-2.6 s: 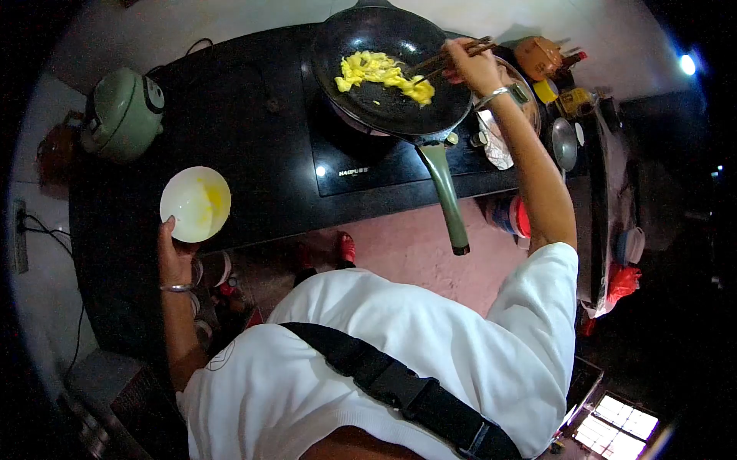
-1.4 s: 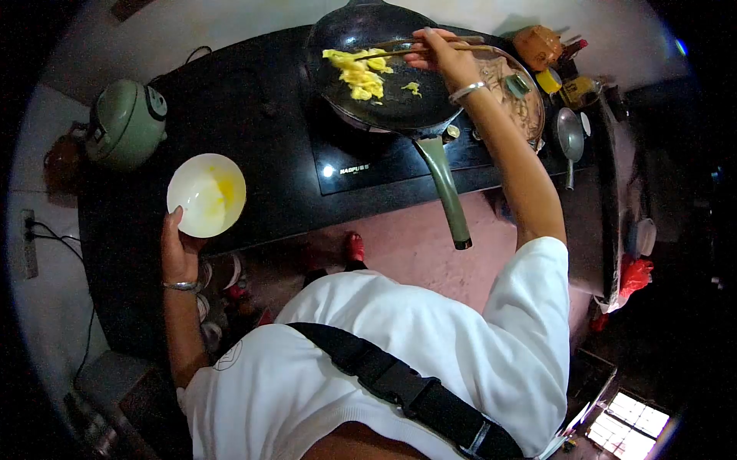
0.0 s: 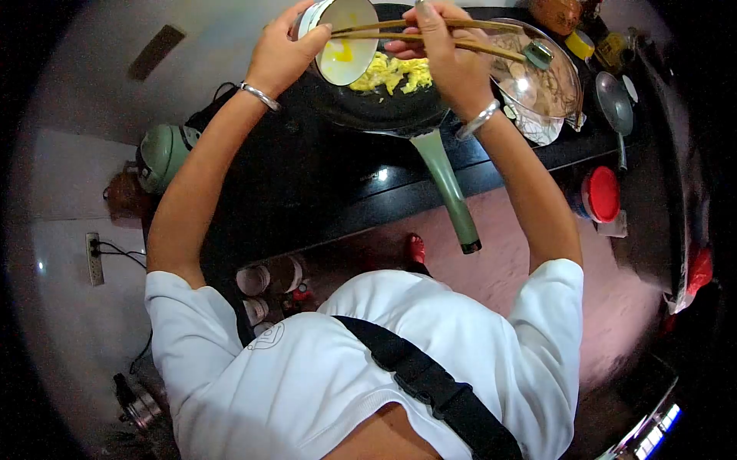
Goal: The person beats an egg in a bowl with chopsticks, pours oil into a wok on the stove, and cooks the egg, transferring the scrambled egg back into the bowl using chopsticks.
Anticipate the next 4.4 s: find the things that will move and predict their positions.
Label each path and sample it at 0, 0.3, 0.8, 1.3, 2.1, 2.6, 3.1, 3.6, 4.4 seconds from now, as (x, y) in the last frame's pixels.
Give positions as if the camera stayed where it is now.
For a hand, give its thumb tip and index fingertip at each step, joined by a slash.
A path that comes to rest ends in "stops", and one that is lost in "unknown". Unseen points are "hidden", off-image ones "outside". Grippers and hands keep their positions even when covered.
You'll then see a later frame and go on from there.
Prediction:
white patterned ceramic bowl: (341, 39) (343, 44) (341, 50) (342, 47) (368, 41) (400, 37) (359, 39) (254, 109) (241, 155)
pair of long wooden chopsticks: (426, 33) (481, 39) (446, 41) (472, 19) (451, 42) (479, 58) (480, 56) (457, 41) (560, 71)
yellow scrambled egg: (391, 74) (391, 74) (394, 72) (384, 58) (384, 71) (386, 77) (388, 77) (378, 77) (378, 77)
left hand: (323, 29)/(312, 6) (330, 30)/(319, 11) (329, 38)/(314, 20) (333, 31)/(319, 17) (358, 23)/(344, 9) (396, 32)/(383, 1) (341, 14)/(326, 1) (217, 119)/(230, 114) (207, 171)/(227, 163)
right hand: (422, 12)/(408, 23) (481, 19)/(466, 27) (436, 26)/(437, 35) outside/(467, 4) (457, 21)/(441, 29) (468, 40)/(461, 51) (467, 42)/(461, 52) (439, 27)/(439, 37) (588, 52)/(563, 50)

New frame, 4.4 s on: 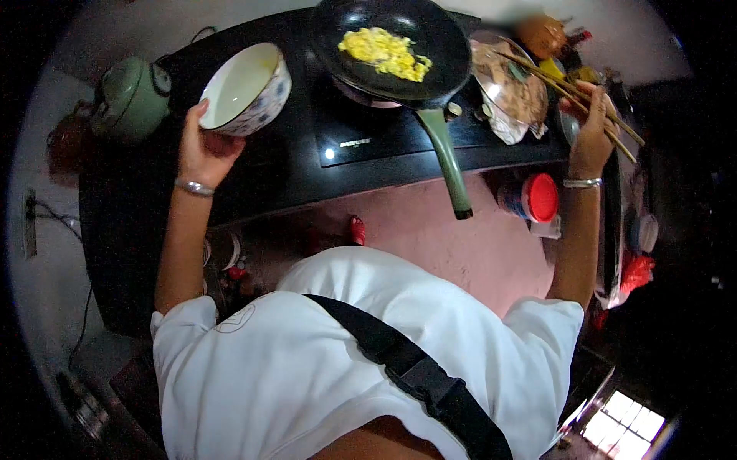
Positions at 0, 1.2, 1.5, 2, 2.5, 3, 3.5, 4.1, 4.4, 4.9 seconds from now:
white patterned ceramic bowl: (246, 90) (222, 163) (222, 159) (223, 154) (214, 154) (203, 148) stops
pair of long wooden chopsticks: (572, 94) (457, 106) (459, 105) (572, 71) (456, 53) (431, 27) (441, 19) (415, 45) (466, 39) (413, 26)
yellow scrambled egg: (385, 53) (385, 53) (385, 53) (385, 53) (377, 48) (376, 44) (381, 48) (366, 60) (373, 48) (371, 49)
left hand: (204, 99)/(223, 97) (186, 175)/(204, 171) (186, 173)/(203, 171) (187, 169)/(202, 165) (176, 169)/(194, 162) (166, 160)/(184, 154) stops
right hand: (597, 90)/(578, 82) (450, 113)/(460, 109) (452, 108)/(464, 116) (595, 66)/(580, 64) (460, 41)/(454, 43) (426, 13)/(423, 18) (445, 9)/(437, 13) (418, 33)/(411, 38) (465, 25)/(458, 32) (420, 10)/(414, 20)

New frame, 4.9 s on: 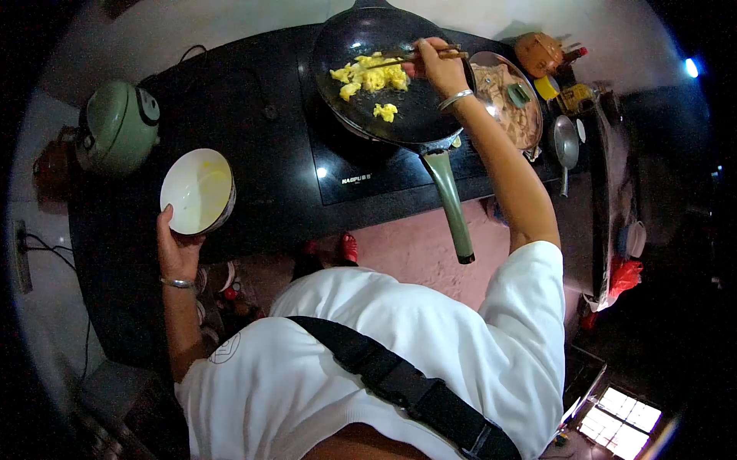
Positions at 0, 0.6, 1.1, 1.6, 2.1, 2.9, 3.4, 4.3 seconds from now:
pair of long wooden chopsticks: (418, 56) (429, 61) (417, 49) (456, 84) (433, 62) (429, 73) (432, 72) (444, 68)
yellow scrambled egg: (371, 76) (366, 92) (383, 87) (386, 83) (363, 74) (354, 86) (355, 86) (360, 83)
right hand: (427, 41)/(419, 50) (437, 44)/(423, 52) (425, 34)/(416, 40) (452, 65)/(444, 78) (440, 46)/(428, 56) (430, 60)/(430, 61) (428, 65)/(427, 68) (442, 59)/(442, 61)

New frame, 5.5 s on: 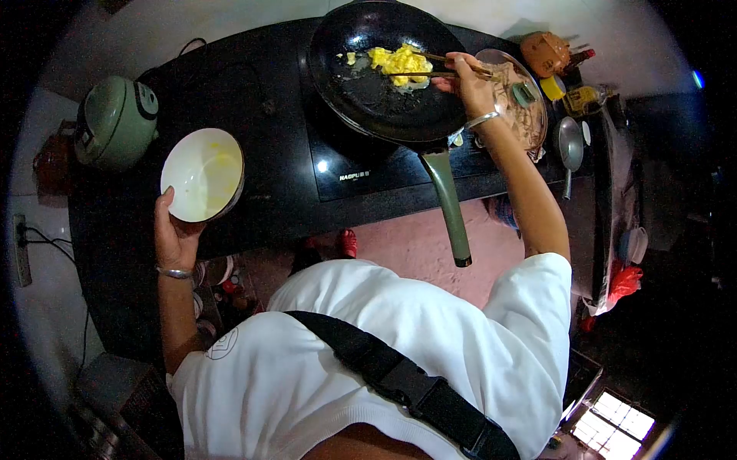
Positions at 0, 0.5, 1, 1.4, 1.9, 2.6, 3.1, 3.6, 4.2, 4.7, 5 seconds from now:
white patterned ceramic bowl: (203, 175) (202, 176) (203, 177) (202, 177) (203, 178) (214, 175) (290, 110) (352, 76) (263, 115) (222, 132) (220, 135)
pair of long wooden chopsticks: (440, 67) (445, 66) (433, 57) (422, 57) (410, 75) (410, 66) (497, 45) (575, 51) (457, 93) (434, 58) (415, 58)
yellow scrambled egg: (401, 66) (378, 68) (353, 66) (357, 67) (350, 76) (342, 77) (374, 45) (384, 27) (359, 92) (346, 73) (342, 77)
left hand: (165, 189)/(182, 179) (165, 188)/(183, 178) (166, 191)/(183, 179) (165, 190)/(182, 179) (165, 190)/(183, 179) (170, 191)/(186, 178) (243, 106)/(251, 101) (317, 61)/(314, 65) (218, 120)/(232, 111) (180, 140)/(197, 132) (177, 145)/(194, 136)
right hand: (458, 55)/(448, 56) (461, 50)/(447, 55) (449, 43)/(434, 48) (430, 44)/(420, 48) (430, 59)/(415, 60) (443, 52)/(419, 58) (537, 44)/(506, 39) (625, 54)/(583, 41) (464, 69)/(450, 78) (425, 44)/(424, 47) (429, 42)/(413, 48)

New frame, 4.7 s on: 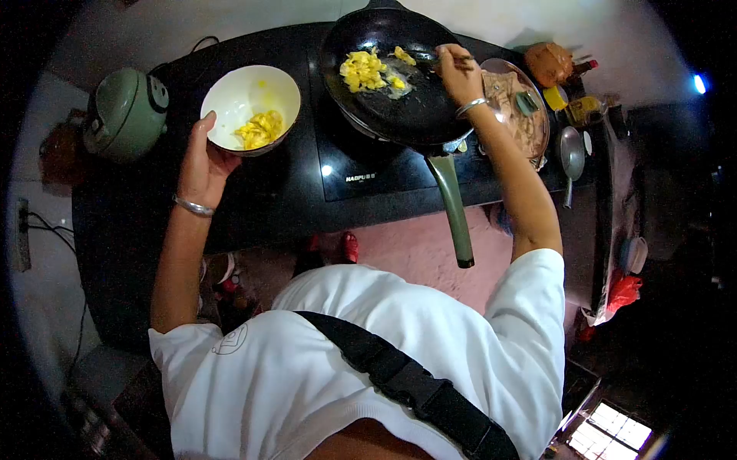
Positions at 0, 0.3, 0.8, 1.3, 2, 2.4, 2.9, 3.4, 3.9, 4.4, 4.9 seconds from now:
white patterned ceramic bowl: (251, 110) (248, 113) (251, 112) (257, 108) (285, 91) (255, 103) (262, 99) (296, 89) (272, 103) (261, 107) (257, 109)
pair of long wooden chopsticks: (447, 62) (431, 59) (420, 69) (457, 53) (464, 56) (405, 62) (448, 48) (466, 56) (426, 65) (418, 69) (413, 52)
yellow scrambled egg: (365, 71) (363, 73) (366, 76) (354, 80) (366, 94) (365, 83) (352, 89) (301, 104) (279, 116) (268, 121) (265, 123)
left hand: (212, 112)/(225, 110) (208, 116)/(222, 113) (210, 114)/(226, 112) (213, 107)/(229, 104) (244, 89)/(257, 88) (218, 107)/(230, 104) (223, 99)/(235, 96) (257, 83)/(268, 85) (234, 103)/(243, 102) (227, 107)/(235, 107) (224, 106)/(233, 107)
right hand: (439, 48)/(437, 51) (443, 46)/(429, 50) (435, 51)/(422, 60) (495, 46)/(472, 47) (487, 40)/(460, 41) (419, 45)/(408, 52) (473, 34)/(451, 39) (499, 43)/(470, 41) (439, 47)/(427, 56) (418, 55)/(415, 61) (406, 44)/(409, 41)

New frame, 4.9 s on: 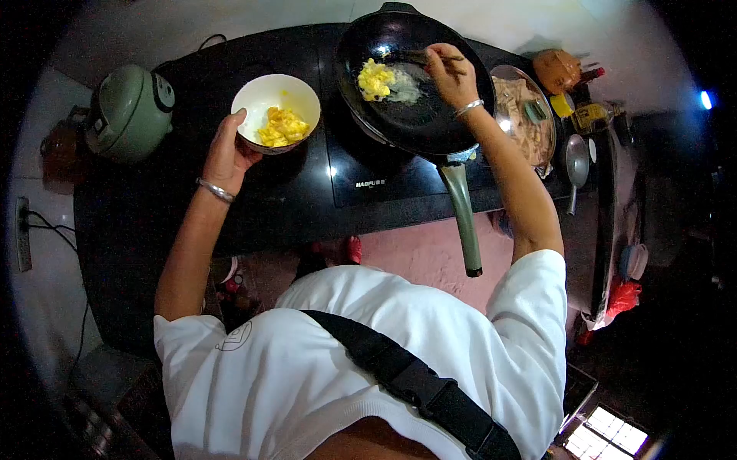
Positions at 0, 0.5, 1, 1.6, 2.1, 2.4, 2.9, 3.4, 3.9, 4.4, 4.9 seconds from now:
white patterned ceramic bowl: (275, 113) (277, 114) (281, 115) (288, 114) (287, 114) (287, 111) (296, 104) (291, 108) (295, 113) stops
pair of long wooden chopsticks: (435, 61) (430, 88) (431, 99) (421, 72) (429, 71) (428, 74) (480, 49) (464, 65) (417, 99) (424, 93) (413, 75)
yellow scrambled egg: (282, 127) (283, 127) (286, 126) (291, 126) (290, 126) (290, 124) (298, 120) stops
left hand: (241, 109)/(249, 109) (243, 111)/(250, 112) (249, 109)/(254, 111) (259, 107)/(264, 108) (259, 107)/(264, 108) (256, 106)/(263, 109) (260, 99)/(268, 98) (255, 104)/(265, 103) (269, 106)/(270, 105) (274, 104)/(275, 103) (267, 105)/(272, 106)
right hand: (429, 52)/(432, 49) (426, 84)/(423, 78) (430, 93)/(425, 88) (421, 59)/(411, 60) (438, 53)/(427, 58) (438, 55)/(428, 64) (529, 39)/(493, 39) (475, 48)/(456, 51) (420, 86)/(408, 85) (449, 78)/(425, 79) (413, 67)/(410, 67)

